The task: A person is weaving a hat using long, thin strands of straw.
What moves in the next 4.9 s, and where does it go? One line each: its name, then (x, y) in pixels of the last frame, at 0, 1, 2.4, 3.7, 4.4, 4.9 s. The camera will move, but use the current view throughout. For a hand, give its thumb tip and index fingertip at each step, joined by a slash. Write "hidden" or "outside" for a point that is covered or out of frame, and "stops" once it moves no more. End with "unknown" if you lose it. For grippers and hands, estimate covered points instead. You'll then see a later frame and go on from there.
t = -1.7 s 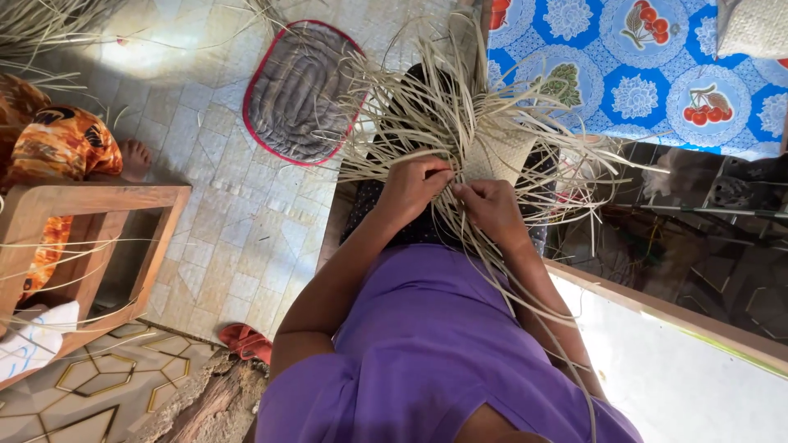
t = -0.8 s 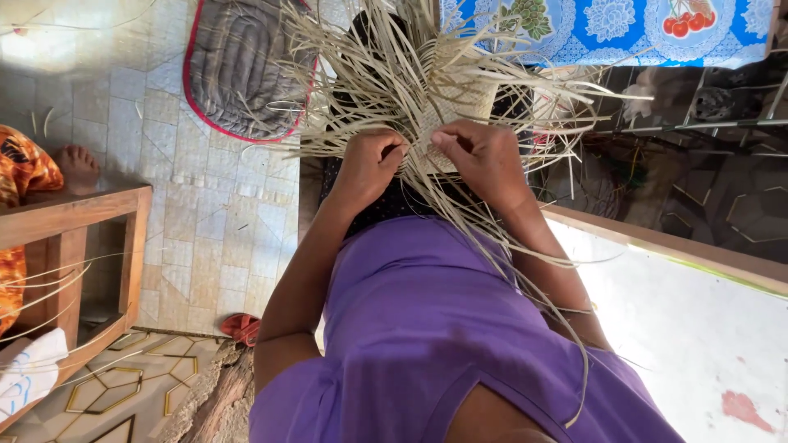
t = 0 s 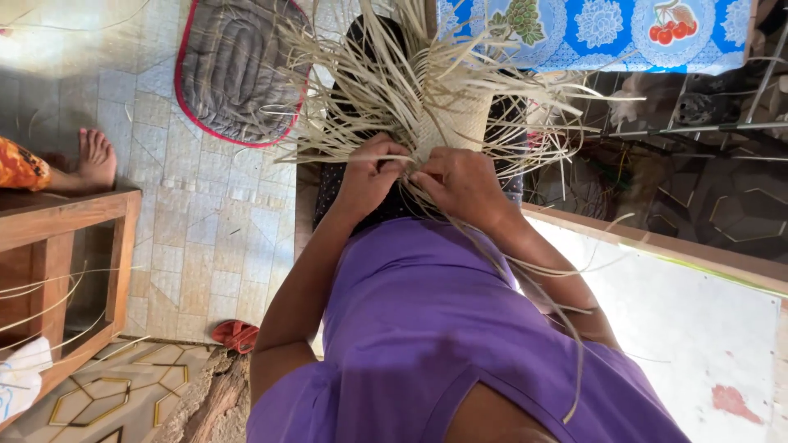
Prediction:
left hand: (403, 155)/(409, 159) (412, 156)/(419, 159) (415, 151)/(412, 170) (417, 152)/(421, 159) (423, 147)/(422, 154) (424, 142)/(417, 143)
right hand: (412, 178)/(430, 188) (427, 169)/(438, 174) (432, 174)/(457, 180) (429, 135)/(426, 131) (719, 238)/(676, 242) (426, 187)/(439, 187)

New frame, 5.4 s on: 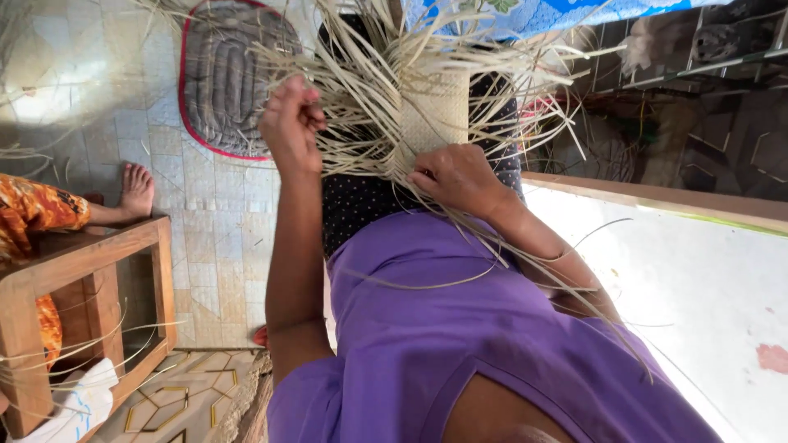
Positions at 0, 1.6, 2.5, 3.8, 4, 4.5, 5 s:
left hand: (306, 89)/(303, 90) (350, 176)/(335, 185) (360, 178)/(364, 203) (383, 166)/(382, 158) (378, 167)/(382, 165) (379, 166)/(382, 171) (380, 168)/(383, 174)
right hand: (411, 177)/(427, 179) (336, 181)/(343, 182) (414, 162)/(441, 170) (406, 168)/(409, 181) (405, 170)/(408, 178) (383, 156)/(383, 156) (369, 165)/(379, 165)

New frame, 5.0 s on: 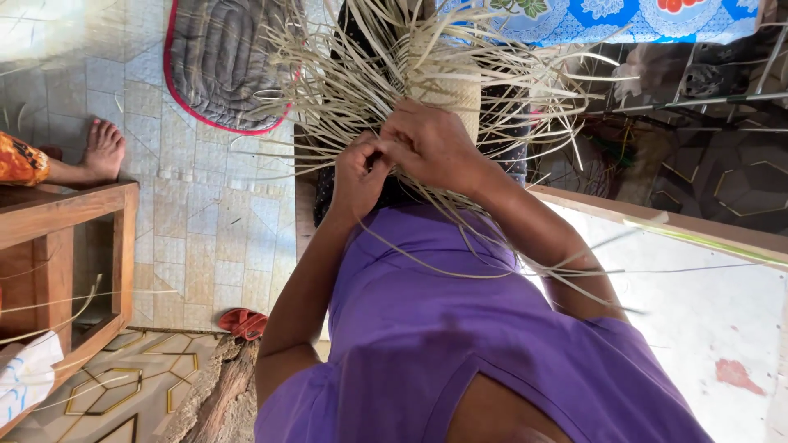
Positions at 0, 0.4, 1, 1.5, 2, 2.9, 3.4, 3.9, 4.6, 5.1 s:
partly woven straw hat: (440, 89) (441, 97) (446, 92) (450, 94) (445, 75) (448, 88) (457, 86) (449, 73) (448, 85) (457, 100)
left hand: (394, 152)/(395, 158) (391, 150)/(397, 150) (400, 153)/(407, 153) (405, 155)/(411, 154) (401, 142)/(406, 150) (410, 139)/(412, 155) (415, 140)/(415, 157) (412, 141)/(412, 149) (411, 139)/(408, 160) (420, 131)/(422, 138)
right hand: (385, 146)/(396, 148) (409, 176)/(428, 178) (433, 164)/(446, 179) (417, 165)/(431, 170) (395, 127)/(403, 129) (433, 178)/(466, 184) (431, 151)/(441, 156) (412, 124)/(423, 119) (406, 109)/(395, 102) (664, 153)/(597, 171)

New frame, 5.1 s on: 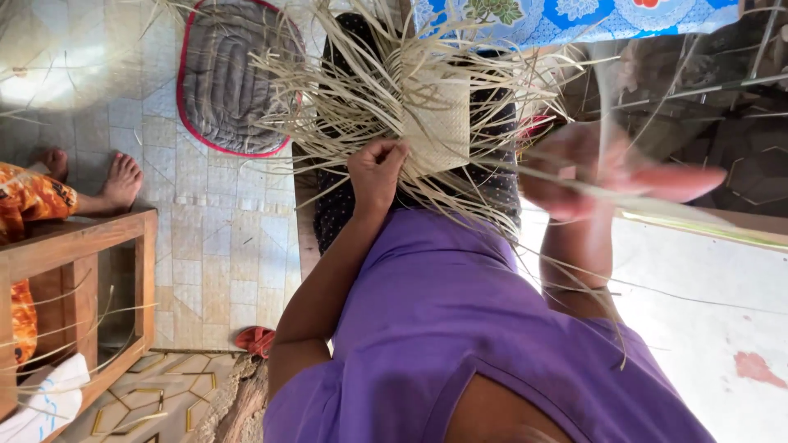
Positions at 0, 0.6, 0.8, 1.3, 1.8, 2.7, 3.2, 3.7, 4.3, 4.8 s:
partly woven straw hat: (432, 116) (432, 112) (431, 112) (428, 110) (430, 100) (433, 106) (432, 117) (435, 116) (431, 114) (427, 117)
left hand: (405, 146)/(408, 153) (385, 128)/(385, 122) (303, 75)/(304, 81) (384, 139)/(370, 157) (407, 146)/(388, 167) (405, 142)/(402, 142) (403, 143)/(404, 151) (396, 143)/(402, 156) (382, 142)/(376, 140) (381, 149)/(382, 151)
right hand: (629, 153)/(561, 175) (417, 179)/(428, 184) (423, 177)/(433, 185) (417, 178)/(435, 185) (414, 133)/(405, 136) (403, 130)/(415, 136) (336, 220)/(344, 226) (323, 257)/(322, 242) (426, 135)/(436, 125) (411, 155)/(425, 136)

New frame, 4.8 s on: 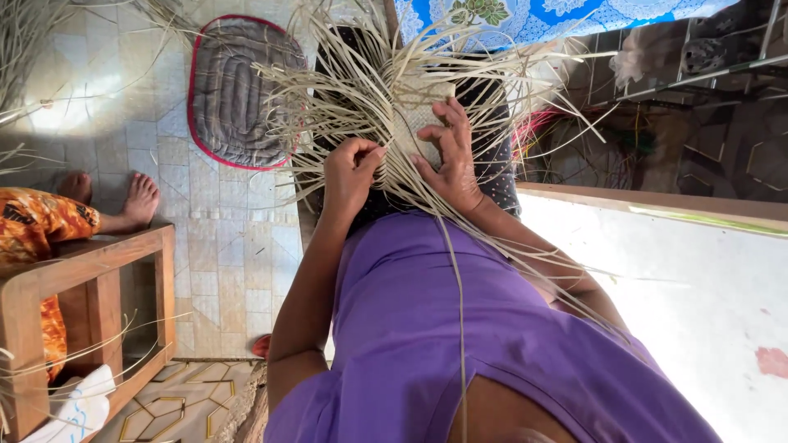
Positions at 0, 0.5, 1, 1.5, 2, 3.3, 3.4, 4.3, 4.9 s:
left hand: (376, 149)/(378, 151) (371, 151)/(376, 152) (369, 169)/(372, 173) (382, 173)/(386, 172) (385, 163)/(389, 165) (385, 157)/(390, 168) (382, 156)/(386, 168) (393, 155)/(394, 172) (393, 160)/(393, 159)
right hand: (405, 154)/(418, 134) (404, 154)/(414, 135) (361, 152)/(370, 160) (396, 198)/(413, 208) (410, 180)/(423, 183) (375, 133)/(364, 124) (379, 143)/(370, 136) (395, 150)/(412, 158) (395, 131)/(411, 141)

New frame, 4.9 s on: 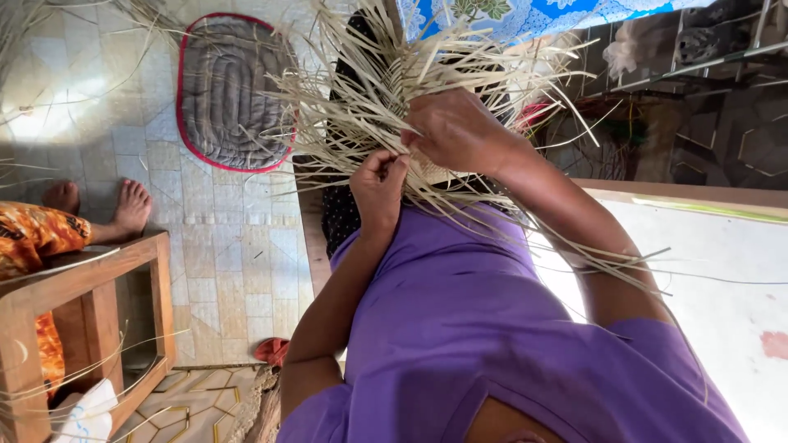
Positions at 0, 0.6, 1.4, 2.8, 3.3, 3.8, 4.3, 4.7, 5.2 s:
partly woven straw hat: (437, 101) (441, 98) (447, 96) (478, 72) (441, 87) (452, 86) (456, 76) stops
left hand: (406, 160)/(405, 158) (408, 155)/(410, 162) (401, 147)/(381, 158) (455, 129)/(435, 143) (416, 127)/(406, 139) (424, 128)/(415, 136) (415, 129)/(404, 126) (416, 123)/(407, 132) (414, 134)/(403, 130)
right hand: (408, 130)/(424, 139) (413, 141)/(419, 142) (420, 156)/(411, 142) (521, 63)/outside (475, 98)/(475, 73) (473, 157)/(475, 155) (434, 138)/(429, 120) (424, 129)/(420, 128) (432, 129)/(436, 123)

